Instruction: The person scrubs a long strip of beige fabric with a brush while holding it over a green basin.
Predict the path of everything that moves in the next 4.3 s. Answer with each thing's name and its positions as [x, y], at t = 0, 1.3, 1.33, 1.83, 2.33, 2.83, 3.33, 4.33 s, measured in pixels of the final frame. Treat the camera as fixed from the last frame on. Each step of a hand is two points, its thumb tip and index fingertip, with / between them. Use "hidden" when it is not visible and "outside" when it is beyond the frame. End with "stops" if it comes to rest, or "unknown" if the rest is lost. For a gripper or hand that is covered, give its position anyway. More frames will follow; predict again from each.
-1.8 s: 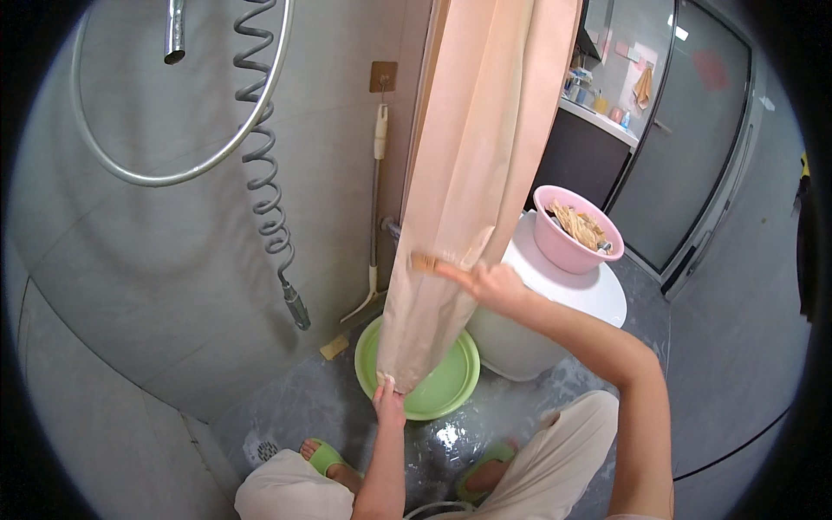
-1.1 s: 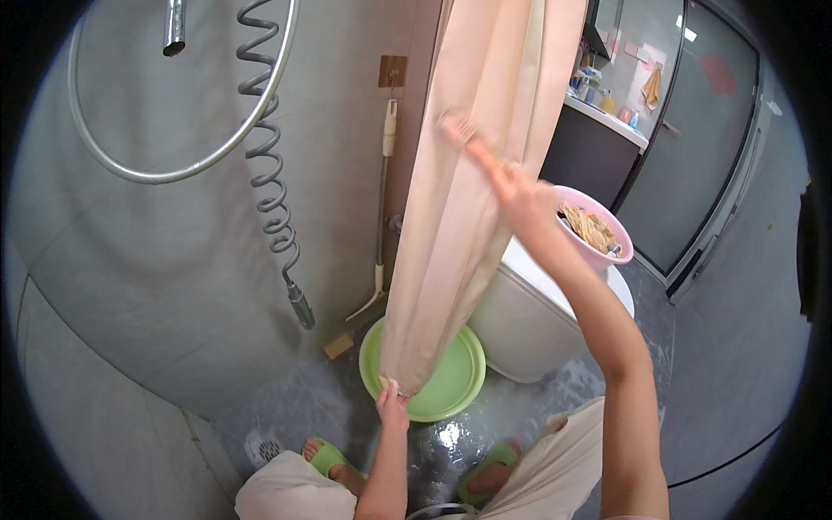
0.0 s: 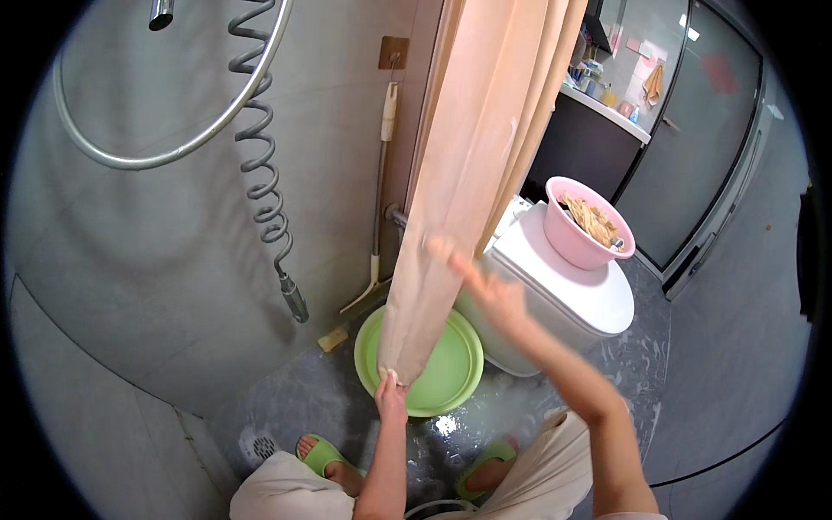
wooden scrub brush: [449, 253] [403, 367] [405, 368] [429, 349] [406, 392] [424, 372] [435, 360] [425, 361]
beige shower curtain: [468, 162] [472, 183] [475, 185] [463, 197] [456, 210] [441, 207] [450, 203] [460, 211]
left hand: [391, 372]/[395, 369] [394, 377]/[399, 374] [394, 378]/[398, 375] [394, 362]/[411, 349] [383, 368]/[408, 353] [379, 368]/[407, 349] [382, 366]/[412, 346] [387, 367]/[417, 347]
right hand: [482, 289]/[460, 264] [423, 390]/[419, 368] [421, 394]/[419, 372] [439, 388]/[446, 359] [423, 435]/[422, 404] [444, 415]/[441, 383] [448, 407]/[449, 376] [442, 404]/[444, 373]

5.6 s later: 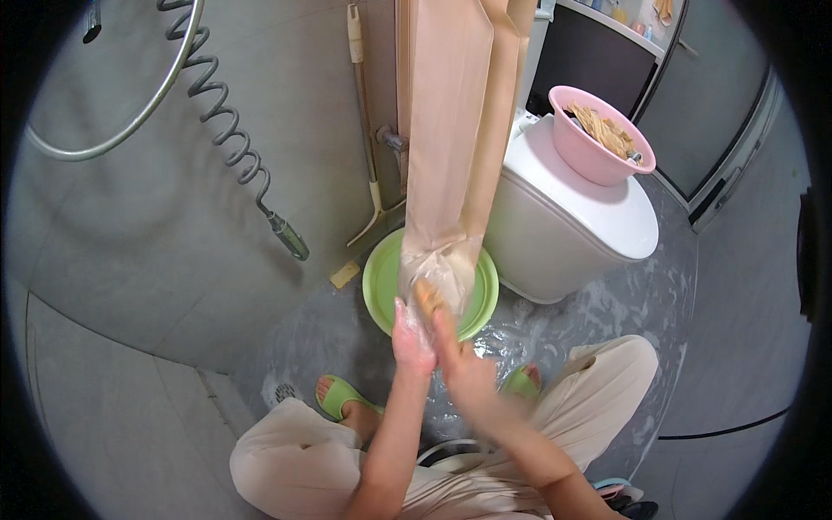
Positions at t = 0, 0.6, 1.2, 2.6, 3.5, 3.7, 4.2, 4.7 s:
wooden scrub brush: [428, 299] [453, 211] [443, 266] [507, 232] [458, 213] [441, 194] [459, 158] [449, 182]
beige shower curtain: [458, 114] [482, 129] [480, 124] [499, 118] [457, 98] [460, 87] [449, 78] [448, 85]
left hand: [396, 299]/[425, 282] [412, 310]/[421, 302] [411, 304]/[422, 297] [435, 314]/[437, 306] [386, 212]/[351, 191] [413, 195]/[402, 178] [415, 205]/[425, 200] [394, 224]/[424, 215]
right hand: [447, 353]/[442, 315] [484, 255]/[455, 228] [481, 295]/[454, 270] [485, 251]/[517, 233] [467, 250]/[469, 239] [451, 239]/[461, 207] [458, 218]/[479, 176] [450, 242]/[461, 205]

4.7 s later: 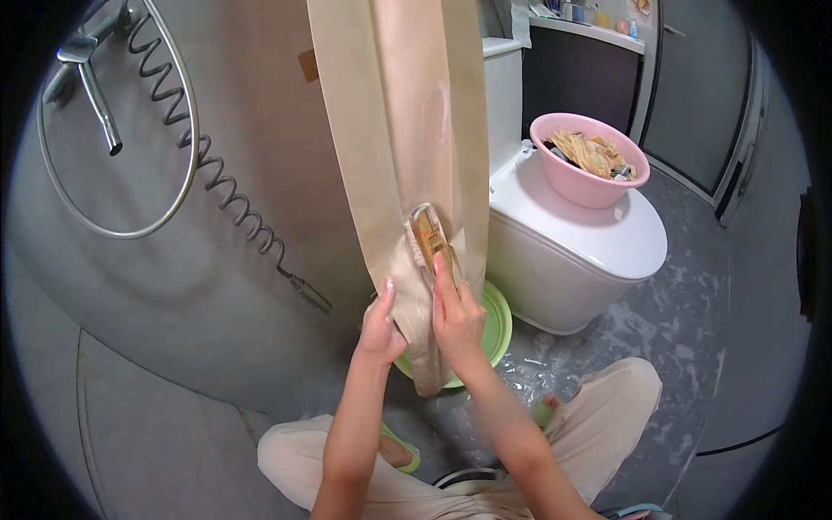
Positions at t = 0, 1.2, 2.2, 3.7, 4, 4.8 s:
wooden scrub brush: [429, 238] [405, 224] [406, 303] [431, 167] [432, 229] [438, 314]
beige shower curtain: [416, 149] [427, 130] [412, 128] [405, 104] [417, 112] [411, 139]
left hand: [386, 279]/[414, 269] [364, 255]/[404, 237] [337, 271]/[402, 249] [367, 205]/[393, 193] [394, 231]/[411, 232] [390, 285]/[412, 274]
right hand: [438, 291]/[440, 258] [417, 289]/[413, 254] [413, 340]/[409, 312] [439, 236]/[445, 189] [442, 280]/[442, 242] [438, 347]/[443, 326]

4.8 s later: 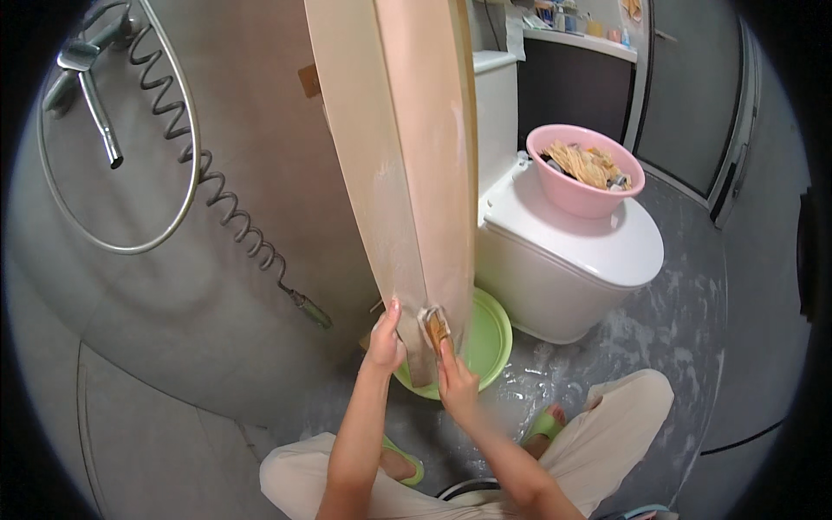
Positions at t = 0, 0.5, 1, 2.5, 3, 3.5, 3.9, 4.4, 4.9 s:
wooden scrub brush: [437, 329] [433, 319] [429, 296] [432, 367] [424, 361] [419, 340] [431, 326] [426, 323] [417, 307]
beige shower curtain: [408, 159] [400, 171] [397, 176] [420, 193] [416, 196] [415, 198] [417, 196] [402, 203] [401, 205]
left hand: [389, 302]/[411, 291] [386, 312]/[410, 299] [383, 313]/[407, 300] [398, 329]/[418, 319] [394, 331]/[416, 323] [393, 337]/[413, 328] [417, 342]/[417, 339] [412, 341]/[414, 330] [398, 339]/[413, 330]
right hand: [438, 361]/[442, 341] [435, 351]/[440, 329] [429, 338]/[437, 313] [432, 390]/[437, 371] [426, 384]/[429, 365] [424, 369]/[427, 348] [431, 356]/[438, 333] [429, 354]/[436, 331] [422, 342]/[423, 318]

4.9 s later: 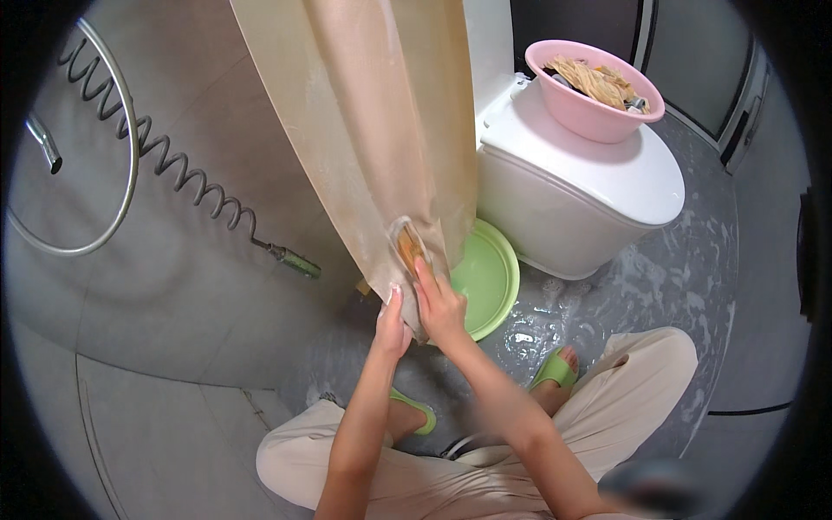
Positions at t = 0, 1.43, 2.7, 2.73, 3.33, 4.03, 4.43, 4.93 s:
wooden scrub brush: [410, 247] [412, 280] [432, 258] [433, 256] [423, 249] [396, 290] [423, 271] [419, 306]
right hand: [419, 287]/[418, 260] [428, 313]/[427, 290] [433, 309]/[436, 274] [433, 311]/[436, 276] [430, 305]/[431, 267] [420, 329]/[417, 295] [432, 325]/[433, 291] [431, 346]/[434, 314]

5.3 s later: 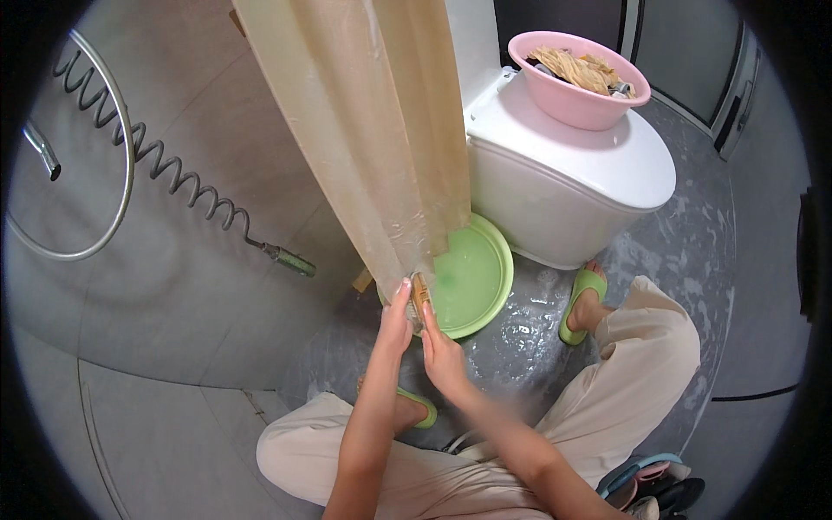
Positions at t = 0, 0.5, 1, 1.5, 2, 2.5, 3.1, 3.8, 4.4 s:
wooden scrub brush: [419, 295] [430, 296] [416, 317] [448, 292] [435, 319] [459, 285] [444, 274] [444, 267] [422, 284]
beige shower curtain: [380, 127] [373, 130] [363, 128] [369, 124] [357, 125] [367, 120] [385, 126] [367, 131] [356, 139]
left hand: [399, 283]/[412, 275] [399, 293]/[426, 285] [400, 296]/[426, 289] [401, 293]/[425, 283] [395, 295]/[420, 282] [403, 296]/[426, 284] [412, 297]/[429, 288] [394, 298]/[413, 290] [387, 316]/[402, 311]
right hand: [426, 330]/[431, 300] [436, 339]/[440, 311] [431, 350]/[432, 322] [444, 341]/[449, 311] [439, 350]/[449, 320] [450, 328]/[464, 299] [444, 321]/[448, 290] [449, 297]/[460, 269] [418, 316]/[423, 318]

